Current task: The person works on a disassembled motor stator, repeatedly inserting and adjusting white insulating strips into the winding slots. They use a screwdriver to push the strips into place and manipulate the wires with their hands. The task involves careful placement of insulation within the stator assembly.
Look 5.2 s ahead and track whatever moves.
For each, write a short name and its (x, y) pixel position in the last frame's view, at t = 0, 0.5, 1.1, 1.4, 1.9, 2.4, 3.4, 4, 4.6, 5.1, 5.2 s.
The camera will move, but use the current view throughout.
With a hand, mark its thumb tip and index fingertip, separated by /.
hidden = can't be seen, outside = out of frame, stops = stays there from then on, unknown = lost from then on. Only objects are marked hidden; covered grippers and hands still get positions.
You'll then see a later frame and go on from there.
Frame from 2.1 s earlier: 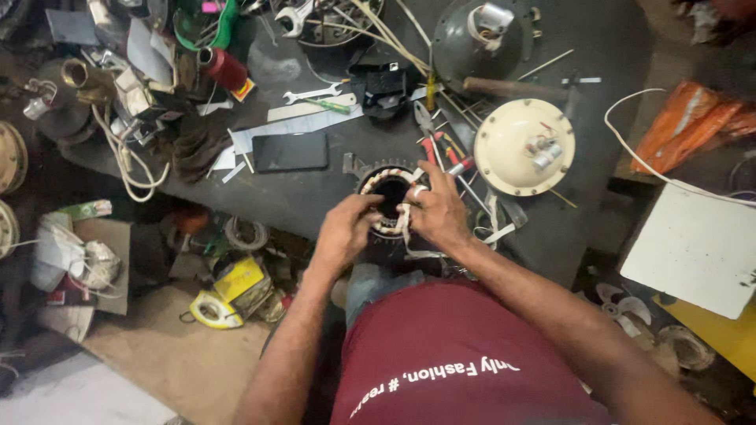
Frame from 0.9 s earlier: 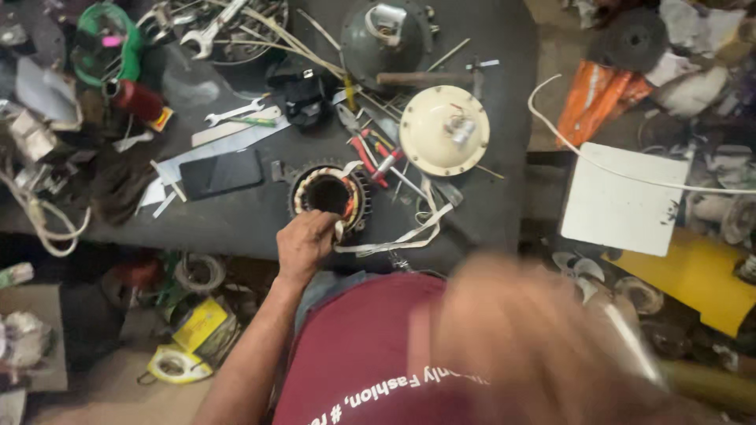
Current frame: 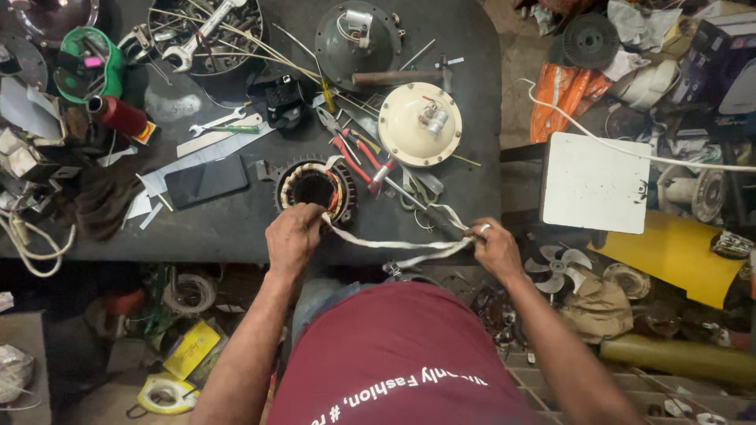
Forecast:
white cloth binding tape with wire hook: (413, 247) (393, 257) (413, 215) (409, 208) (409, 226) (411, 212) (407, 226) (392, 222) (398, 226) (389, 271) (386, 254)
T-shaped socket wrench with black handle: (421, 207) (421, 207) (433, 199) (432, 197) (418, 206) (420, 206) (424, 221) (412, 215) (416, 216) (413, 217) (421, 219)
right hand: (478, 236)/(469, 230) (429, 235)/(432, 230) (477, 237)/(484, 234) (470, 212)/(477, 208) (448, 211)/(480, 181) (467, 207)/(485, 197) (471, 215)/(476, 217) (485, 213)/(489, 215) (483, 227)/(488, 217) (457, 250)/(470, 232) (432, 232)/(445, 213)

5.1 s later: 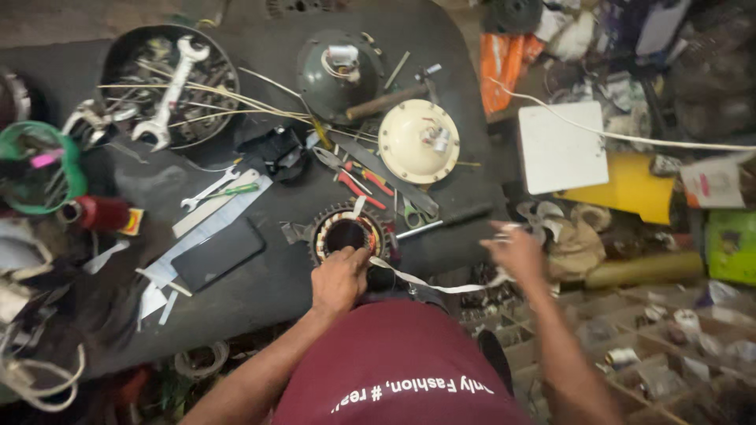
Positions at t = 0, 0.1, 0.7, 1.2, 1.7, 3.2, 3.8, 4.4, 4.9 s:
white cloth binding tape with wire hook: (449, 289) (440, 274) (443, 260) (409, 277) (398, 287) (435, 271) (483, 198) (512, 207) (417, 287)
T-shaped socket wrench with black handle: (439, 224) (447, 224) (432, 179) (426, 189) stops
left hand: (367, 261)/(369, 252) (375, 267)/(379, 259) (385, 302)/(389, 288) (402, 300)/(400, 290) (389, 298)/(388, 287) (387, 306)/(388, 290) (384, 293)/(381, 284) (399, 293)/(397, 272) (403, 299)/(403, 282)
right hand: (493, 244)/(498, 223) (463, 233)/(469, 212) (455, 191)/(457, 172) (399, 243)/(389, 236) (396, 263)/(376, 260) (393, 165)/(384, 170) (602, 67)/(598, 68) (686, 63)/(683, 67) (412, 250)/(408, 246)

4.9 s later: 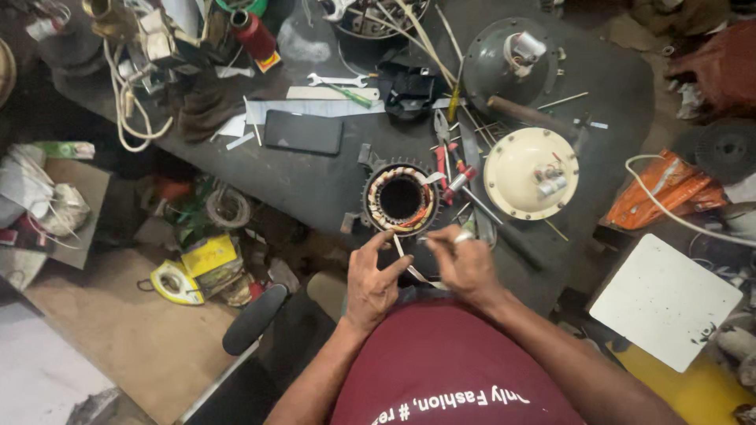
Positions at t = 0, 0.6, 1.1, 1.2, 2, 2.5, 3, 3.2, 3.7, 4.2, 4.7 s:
white cloth binding tape with wire hook: (416, 273) (401, 240) (413, 239) (414, 240) (400, 243) (401, 243) (404, 247) (404, 250) (405, 249) (405, 249) (413, 242)
left hand: (397, 269)/(410, 256) (394, 245)/(404, 232) (396, 249)/(407, 240) (397, 249)/(407, 241) (394, 249)/(408, 242) (393, 251)/(407, 243) (396, 252)/(409, 246) (396, 249)/(407, 244) (397, 248)/(409, 239) (395, 248)/(406, 241) (394, 250)/(403, 243)
right hand: (441, 245)/(441, 239) (410, 237)/(406, 221) (436, 197)/(430, 189) (428, 202)/(424, 196) (415, 207)/(409, 196) (414, 206)/(407, 199) (414, 215)/(406, 210) (416, 215)/(416, 217) (414, 213)/(406, 211) (414, 215)/(405, 210) (406, 216)/(401, 211)

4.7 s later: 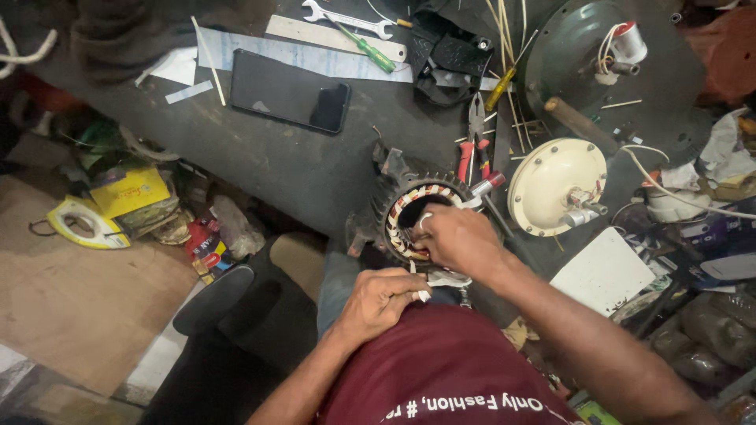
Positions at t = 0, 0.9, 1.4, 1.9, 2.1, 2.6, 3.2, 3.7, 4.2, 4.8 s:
white cloth binding tape with wire hook: (435, 283) (433, 297) (433, 285) (435, 283) (433, 281) (430, 276) (429, 283) (428, 284) (426, 286) (399, 286)
left hand: (413, 294)/(425, 288) (392, 299)/(404, 292) (393, 294)/(406, 286) (394, 291)/(406, 286) (393, 292)/(405, 286) (393, 291)/(403, 284) (392, 295)/(401, 286) (393, 297)/(403, 288) (389, 293)/(400, 284) (379, 283)/(390, 272)

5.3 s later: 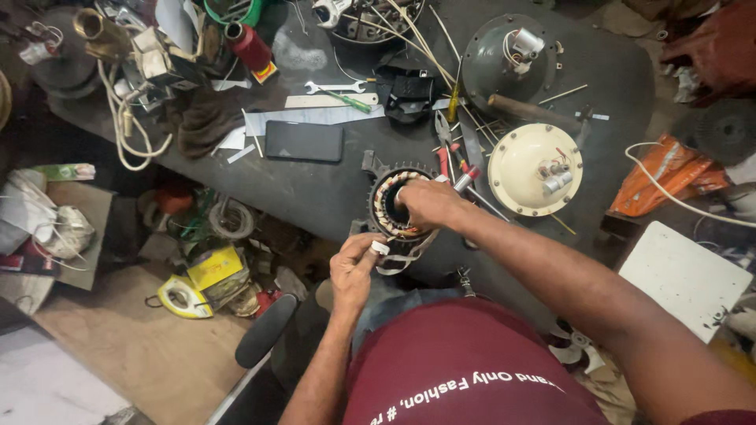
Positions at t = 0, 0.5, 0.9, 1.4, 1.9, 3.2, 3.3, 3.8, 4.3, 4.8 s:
white cloth binding tape with wire hook: (399, 259) (397, 259) (418, 229) (439, 229) (414, 230) (522, 263) (521, 264) (514, 270) (509, 264) (505, 263)
left hand: (375, 247)/(382, 239) (384, 254)/(390, 246) (401, 266)/(411, 256) (376, 259)/(389, 259) (369, 251)/(389, 258) (405, 219)/(398, 220) (406, 217)/(401, 215) (391, 233)/(392, 211) (244, 217)/(253, 218) (218, 232)/(183, 213)
right hand: (412, 218)/(402, 211) (407, 232)/(405, 218) (433, 238)/(450, 215) (433, 239)/(433, 231) (425, 237)/(430, 236) (437, 251)/(436, 212) (404, 246)/(407, 202) (398, 225)/(396, 206) (408, 240)/(399, 234) (407, 240)/(411, 238)

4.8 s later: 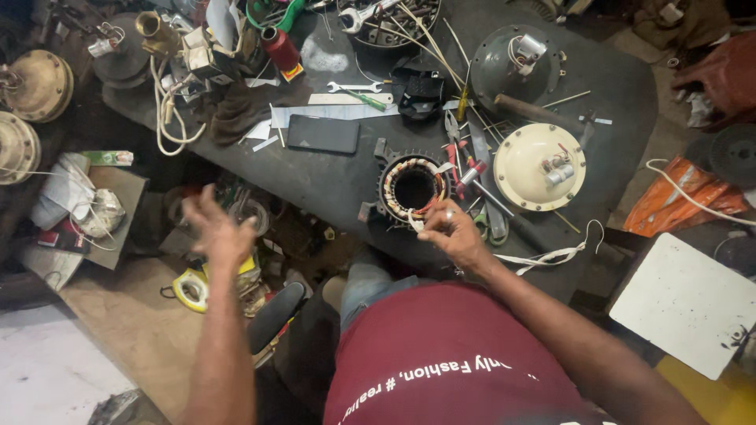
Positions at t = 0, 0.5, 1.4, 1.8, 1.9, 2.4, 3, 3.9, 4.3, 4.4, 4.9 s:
white cloth binding tape with wire hook: (520, 260) (531, 266) (529, 266) (527, 260) (526, 258) (518, 251) (516, 246) (498, 244) (446, 230) (431, 230) (438, 234)
left hand: (249, 214)/(221, 193) (398, 226)/(389, 204) (411, 210)/(408, 202) (410, 226)/(407, 216) (409, 226)/(406, 216) (404, 222)/(403, 210) (406, 220)/(402, 204) (401, 227)/(409, 209) (416, 239)/(407, 212) (417, 237)/(406, 213) (425, 235)/(413, 207)
right hand: (424, 232)/(427, 231) (429, 206)/(435, 203) (417, 218)/(420, 192) (414, 224)/(413, 216) (414, 221)/(414, 218) (421, 217)/(419, 216) (418, 207)/(420, 206) (421, 241)/(435, 239) (458, 225)/(447, 224) (449, 223)/(439, 215) (450, 245)/(452, 250)

